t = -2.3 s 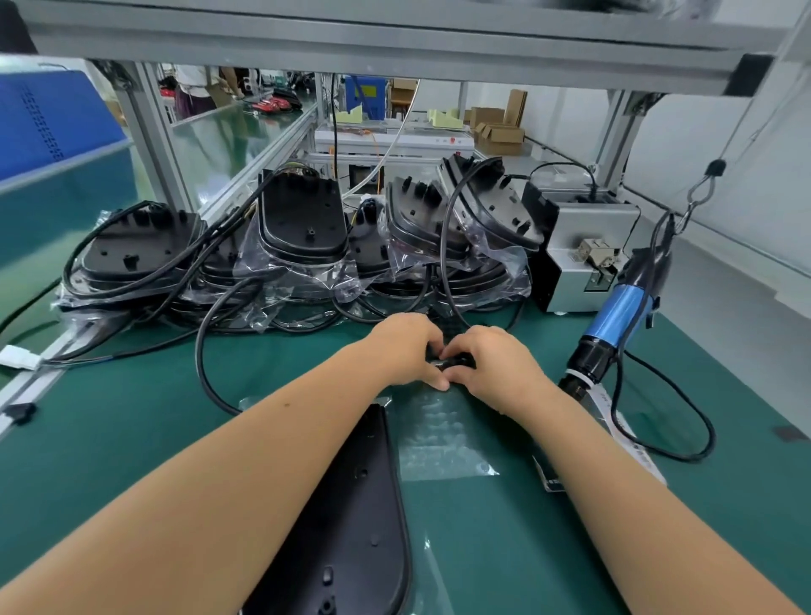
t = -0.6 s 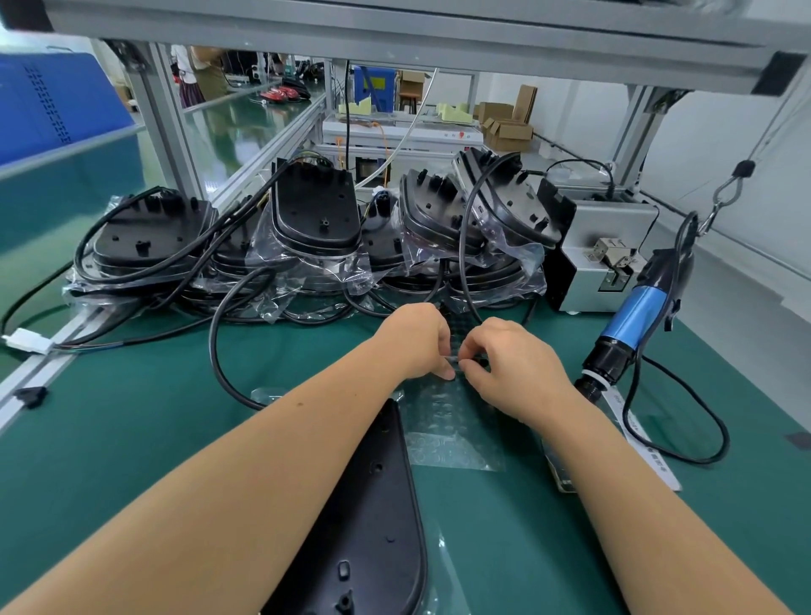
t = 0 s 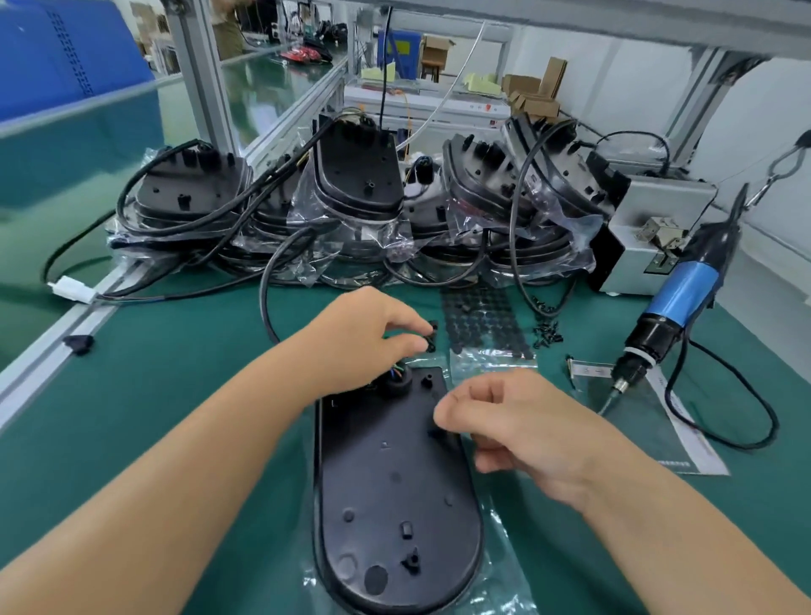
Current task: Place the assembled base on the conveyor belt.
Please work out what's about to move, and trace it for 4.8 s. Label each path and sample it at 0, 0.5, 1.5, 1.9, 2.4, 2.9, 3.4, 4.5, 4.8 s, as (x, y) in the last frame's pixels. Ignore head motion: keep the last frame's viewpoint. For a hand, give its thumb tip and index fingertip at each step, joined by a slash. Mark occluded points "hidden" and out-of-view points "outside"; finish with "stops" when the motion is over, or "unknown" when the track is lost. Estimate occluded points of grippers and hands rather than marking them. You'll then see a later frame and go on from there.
black oval base with cable: (394, 482) (394, 482) (394, 482) (394, 482) (397, 464) (396, 476) (397, 464) outside outside
left hand: (423, 341)/(434, 330) (420, 332)/(433, 335) (421, 327)/(433, 330) (313, 266)/(314, 244) (296, 282)/(312, 263) (243, 277)/(279, 212) (317, 354)/(296, 412) outside outside
right hand: (424, 418)/(434, 429) (425, 428)/(422, 435) (419, 416)/(447, 402) (440, 377)/(456, 384) (390, 217)/(375, 251) (447, 342)/(426, 304) (470, 436)/(444, 417) outside outside

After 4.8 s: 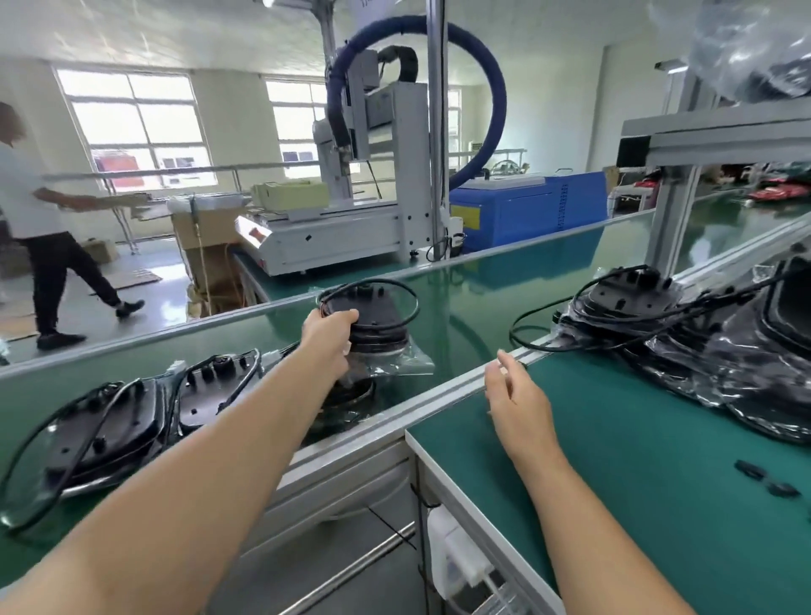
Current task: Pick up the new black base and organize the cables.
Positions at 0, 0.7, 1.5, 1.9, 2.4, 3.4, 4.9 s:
black oval base with cable: (367, 317) (393, 333) (367, 326) hidden hidden hidden hidden
black oval base with cable: (788, 311) (788, 311) (788, 311) (788, 311) outside outside (784, 564)
left hand: (357, 313)/(347, 313) (375, 318)/(375, 310) (521, 310)/(506, 320) outside/(745, 254) outside/(766, 287) (639, 398)/(637, 399) (723, 308)/(740, 317)
right hand: (490, 364)/(496, 347) (503, 372)/(503, 361) (618, 383)/(603, 372) outside outside outside (655, 378)/(660, 401)

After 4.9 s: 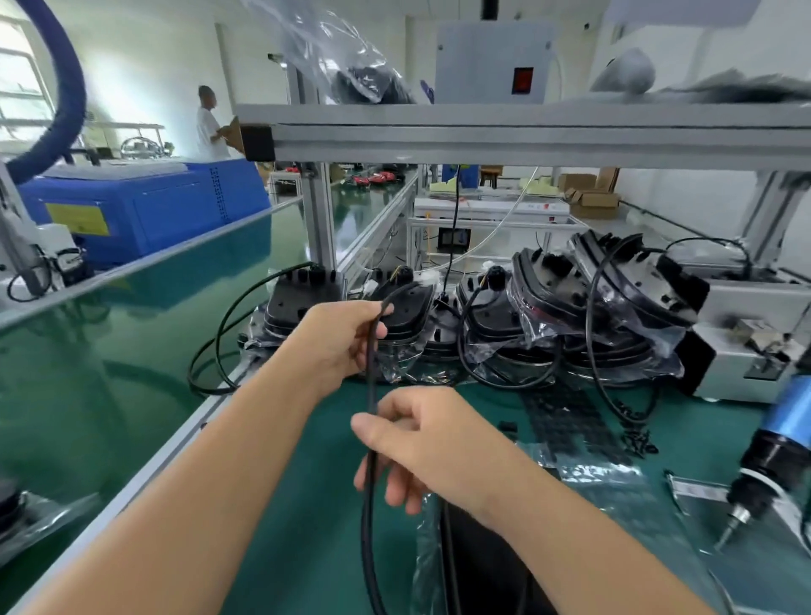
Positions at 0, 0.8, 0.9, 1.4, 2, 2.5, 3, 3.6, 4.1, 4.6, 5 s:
black oval base with cable: (494, 558) (525, 582) (522, 579) stops
small black cable clamp: hidden hidden hidden hidden hidden hidden hidden hidden (484, 422) (497, 436) (506, 441)
left hand: (383, 304)/(395, 308) (423, 336)/(435, 340) (436, 345)/(443, 360) (431, 233)/(443, 260) (340, 273)/(355, 282) (383, 287)/(415, 328) (331, 330)/(349, 359) (477, 427)/(467, 413) (499, 410)/(498, 426) (508, 427)/(510, 435) (505, 430)/(516, 434)
right hand: (354, 417)/(365, 440) (474, 306)/(450, 323) (479, 301)/(447, 317) (417, 296)/(406, 310) (391, 377)/(388, 405) (498, 245)/(505, 307) (512, 329)/(508, 339) (531, 473)/(510, 459) (513, 462)/(511, 463) (513, 465)/(520, 472) (515, 463)/(522, 474)

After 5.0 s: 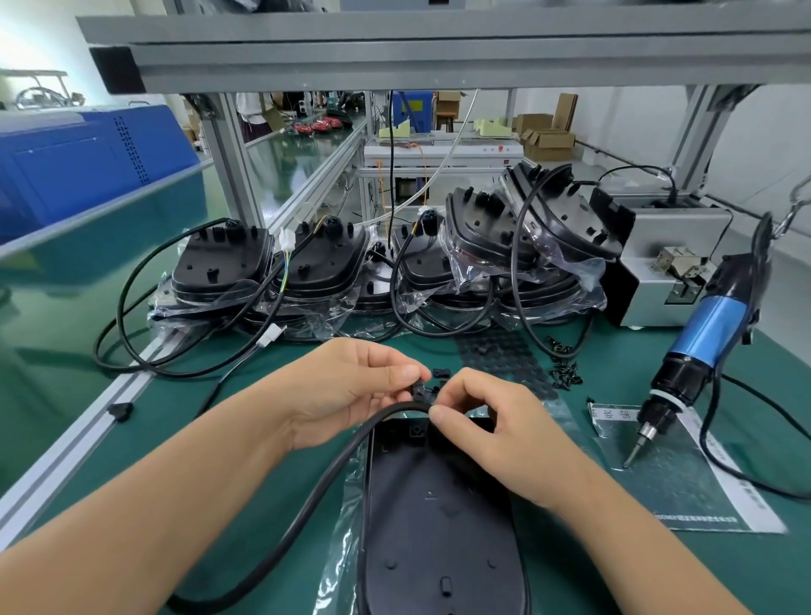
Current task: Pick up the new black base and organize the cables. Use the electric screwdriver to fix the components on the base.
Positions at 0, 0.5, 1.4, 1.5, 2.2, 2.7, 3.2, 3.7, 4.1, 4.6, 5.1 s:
blue and black electric screwdriver: (708, 330) (708, 330) (708, 330) (708, 330) (708, 330) (708, 330) (704, 328) outside outside (756, 210) (740, 204)
small black cable clamp: (419, 389) (420, 424) (418, 427) (419, 429) hidden hidden hidden hidden hidden hidden hidden
small black screw: hidden hidden hidden hidden hidden hidden (582, 378) (558, 371) (524, 372) (493, 387) (467, 386)
left hand: (418, 379)/(431, 382) (422, 423)/(440, 411) (420, 416)/(419, 413) (416, 424)/(416, 421) (560, 372)/(565, 373) (556, 366)/(563, 372) (583, 368)/(586, 359) (551, 386)/(569, 377) (523, 385)/(535, 367) (509, 400)/(500, 367) (484, 398)/(473, 358)
right hand: (432, 411)/(437, 420) (425, 414)/(434, 419) (427, 414)/(441, 419) (425, 414)/(439, 419) (700, 325)/(687, 337) (739, 343)/(737, 351) (678, 324)/(667, 340) (784, 191)/(749, 221) (718, 164)/(696, 199) (702, 172)/(642, 203) (681, 167)/(632, 201)

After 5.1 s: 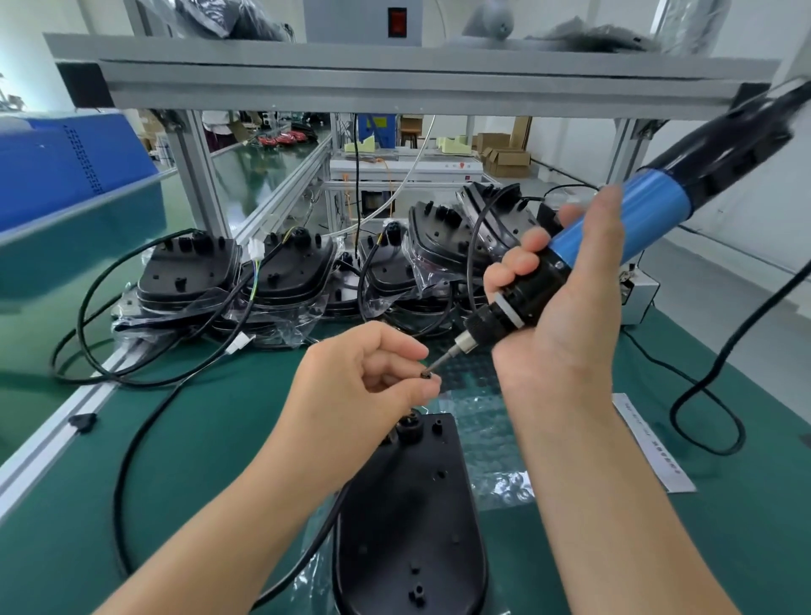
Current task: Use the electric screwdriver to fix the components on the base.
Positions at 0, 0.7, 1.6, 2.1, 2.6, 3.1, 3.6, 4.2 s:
black oval base with cable: (408, 514) (408, 514) (408, 514) (408, 514) (408, 514) (408, 514) (408, 514) (386, 536)
blue and black electric screwdriver: (627, 218) (588, 204) (550, 211) (512, 257) (469, 261) (425, 274) (409, 275) (444, 278)
small black screw: (426, 374) (425, 391) (406, 382) (402, 408) (386, 413) (376, 420) (369, 415) hidden
left hand: (441, 384)/(431, 349) (430, 398)/(423, 355) (392, 376)/(389, 396) (385, 406)/(381, 422) (392, 412)/(388, 427) (394, 412)/(383, 432) (392, 413)/(380, 430) (390, 422)/(389, 440)
right hand: (584, 189)/(553, 215) (547, 189)/(514, 213) (539, 175)/(506, 161) (507, 223)/(479, 205) (458, 226)/(432, 207) (404, 248)/(384, 216) (387, 256)/(372, 254) (439, 249)/(398, 219)

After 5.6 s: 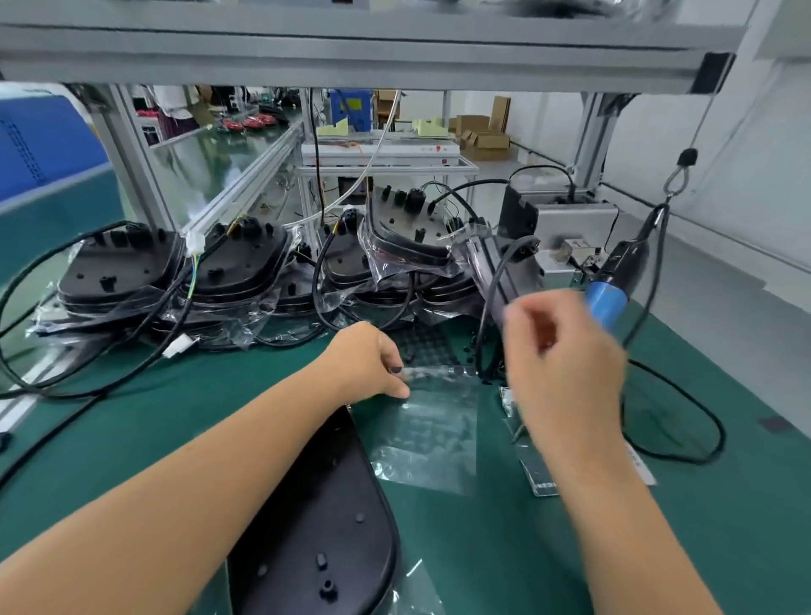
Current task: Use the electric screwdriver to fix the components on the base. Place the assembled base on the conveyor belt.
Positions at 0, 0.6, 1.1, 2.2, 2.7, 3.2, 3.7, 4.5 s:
clear sheet of black rubber pads: (428, 399) (425, 426) (419, 429) (423, 432) (429, 425) (426, 399) stops
small round black rubber pad: hidden hidden hidden hidden (397, 390) (329, 464) (333, 468) hidden
left hand: (409, 393)/(400, 375) (398, 395)/(394, 369) (398, 400)/(396, 391) (398, 403)/(395, 395) (401, 405)/(397, 396) (327, 365)/(331, 366) (317, 377)/(322, 379) (318, 380)/(321, 385)
right hand: (512, 304)/(509, 309) (404, 382)/(400, 378) (406, 385)/(405, 385) (403, 382)/(401, 381) (399, 386)/(399, 393) (326, 457)/(325, 469) (327, 460)/(329, 474) (313, 461)/(345, 441)

